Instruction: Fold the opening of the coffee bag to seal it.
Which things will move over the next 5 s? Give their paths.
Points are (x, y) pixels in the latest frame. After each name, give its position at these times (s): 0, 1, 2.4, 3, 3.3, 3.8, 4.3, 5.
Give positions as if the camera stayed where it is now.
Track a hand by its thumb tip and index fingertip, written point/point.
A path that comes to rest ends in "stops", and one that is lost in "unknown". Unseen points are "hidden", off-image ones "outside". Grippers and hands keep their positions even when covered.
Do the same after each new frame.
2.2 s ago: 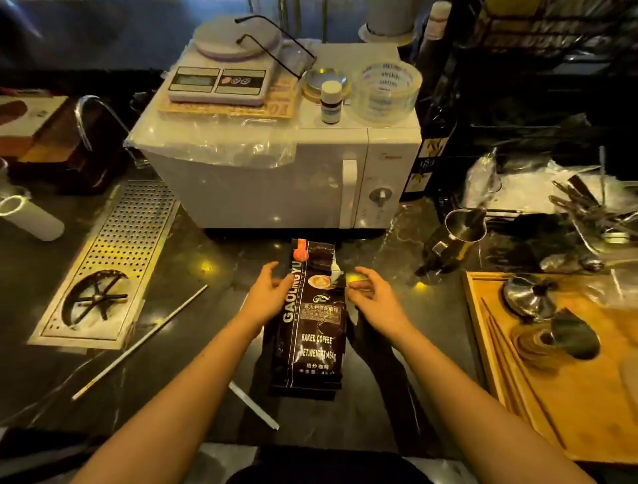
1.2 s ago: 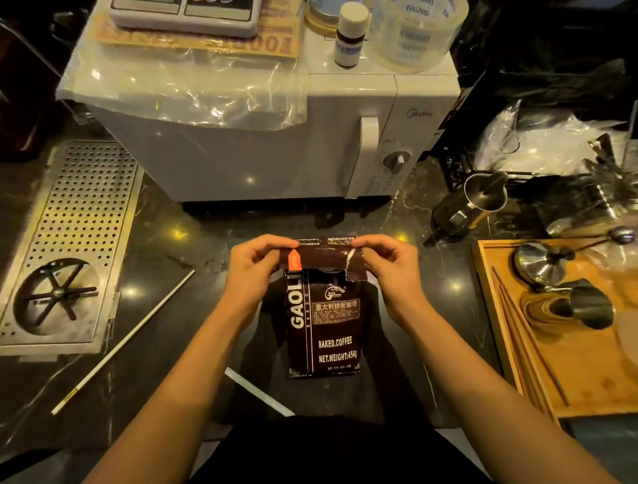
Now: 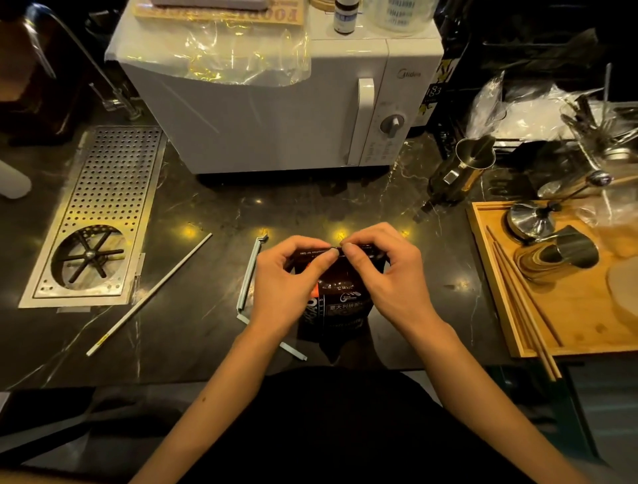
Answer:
dark brown coffee bag with orange label: (336, 292) (339, 289) (337, 291) (339, 287) (336, 286) (337, 286) (338, 286) (178, 303)
left hand: (334, 253)/(333, 246) (319, 247)/(317, 241) (334, 250)/(334, 246) (323, 248)/(324, 241) (318, 247)/(312, 242) (309, 247)/(313, 236) (310, 253)/(311, 242) (143, 296)/(144, 283)
right hand: (349, 246)/(344, 246) (365, 245)/(366, 246) (346, 245)/(342, 244) (359, 241)/(361, 244) (356, 241)/(358, 239) (368, 236)/(365, 230) (363, 247)/(362, 243) (214, 251)/(204, 231)

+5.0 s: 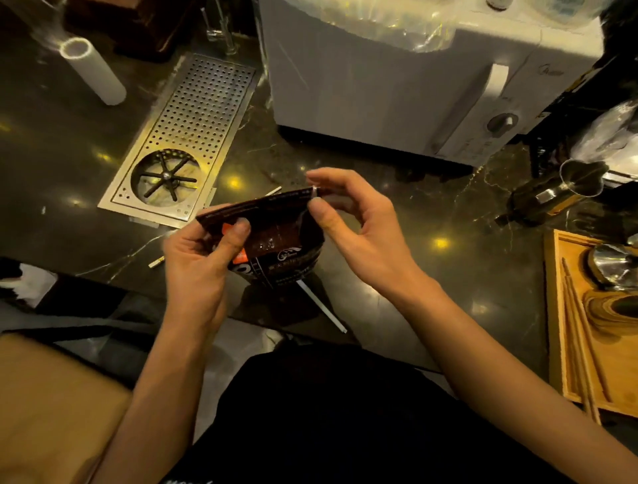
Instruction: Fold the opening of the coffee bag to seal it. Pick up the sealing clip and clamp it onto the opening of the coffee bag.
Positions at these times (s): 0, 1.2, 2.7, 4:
dark brown coffee bag with orange label: (271, 242) (277, 226) (401, 247) (399, 247)
light blue sealing clip: (319, 303) (371, 232) (397, 213) (396, 207)
left hand: (247, 225)/(247, 213) (264, 207)/(264, 195) (392, 212)/(395, 200) (392, 222)/(362, 189)
right hand: (314, 202)/(309, 180) (377, 221)/(383, 199) (435, 224)/(437, 211) (432, 214)/(428, 207)

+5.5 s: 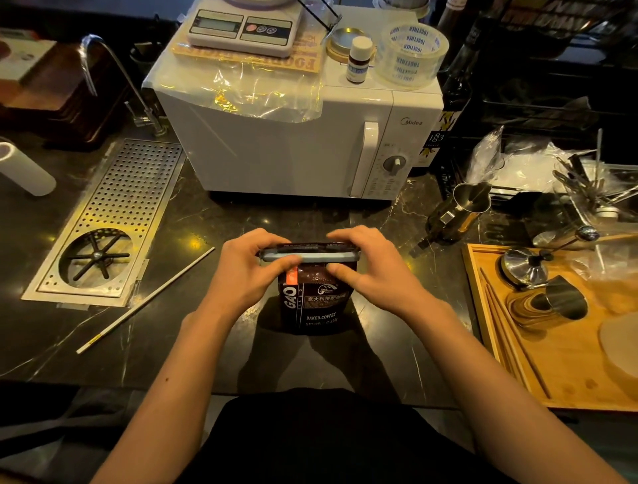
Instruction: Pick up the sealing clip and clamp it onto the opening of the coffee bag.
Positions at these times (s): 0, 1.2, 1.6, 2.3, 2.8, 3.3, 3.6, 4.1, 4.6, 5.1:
light blue sealing clip: (310, 255) (311, 255) (313, 261) (310, 257) (313, 256) (312, 256) (311, 258) (312, 266) (313, 271) (313, 272)
left hand: (298, 258)/(294, 244) (295, 259)/(289, 240) (289, 263)/(285, 242) (276, 255)/(261, 236) (266, 257)/(264, 238) (273, 257)/(275, 245) (296, 262)/(281, 228) (305, 251)/(307, 248) (303, 259)/(303, 258) (294, 258)/(296, 258)
right hand: (325, 265)/(323, 240) (335, 257)/(334, 240) (348, 263)/(351, 248) (349, 253)/(351, 241) (353, 255)/(353, 244) (351, 256)/(351, 245) (348, 257)/(349, 239) (321, 250)/(321, 250) (327, 256)/(327, 256) (347, 256)/(350, 259)

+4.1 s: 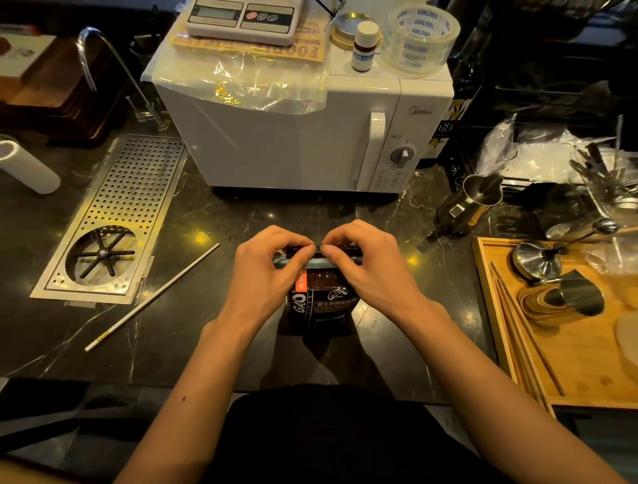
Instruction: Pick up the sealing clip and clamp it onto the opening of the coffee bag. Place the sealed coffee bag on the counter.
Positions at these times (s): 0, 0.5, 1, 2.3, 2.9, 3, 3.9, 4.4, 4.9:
dark brown coffee bag with orange label: (325, 290) (322, 290) (326, 292) (322, 280) (321, 272) (322, 271) (526, 312) outside hidden
light blue sealing clip: (318, 263) (319, 268) (318, 269) (312, 250) (312, 237) (313, 234) (531, 271) outside hidden
left hand: (310, 248)/(312, 244) (308, 256)/(308, 254) (299, 255)/(301, 255) (314, 302)/(288, 252) (311, 302)/(289, 264) (312, 300)/(290, 262) (496, 360)/(472, 290) outside/(633, 446) outside
right hand: (327, 246)/(326, 246) (333, 252)/(332, 253) (354, 253)/(357, 256) (348, 291)/(352, 260) (333, 300)/(353, 259) (335, 298)/(355, 258) (520, 365)/(600, 336) outside unknown

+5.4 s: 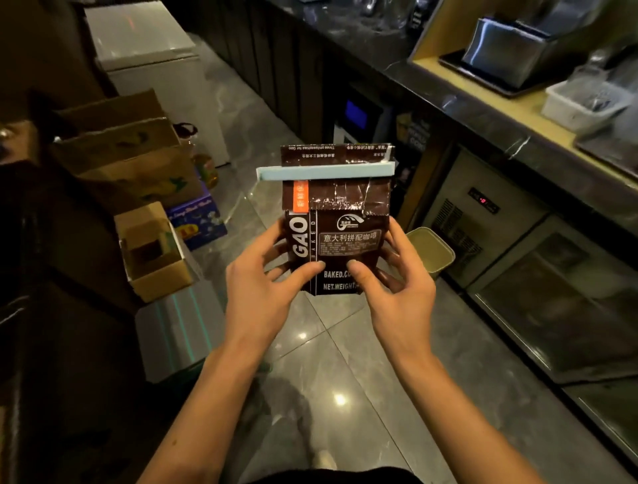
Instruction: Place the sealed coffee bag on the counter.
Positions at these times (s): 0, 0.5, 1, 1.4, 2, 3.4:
dark brown coffee bag with orange label: (335, 220) (294, 79) (324, 20) outside outside (409, 14)
light blue sealing clip: (326, 172) (288, 45) outside outside outside (417, 5)
left hand: (322, 266)/(293, 211) (282, 101)/(267, 67) (314, 37)/(305, 17) outside outside (399, 17)/(404, 9)
right hand: (352, 263)/(391, 213) (302, 100)/(327, 72) (328, 39)/(346, 21) (356, 4)/outside outside (405, 22)/(418, 20)

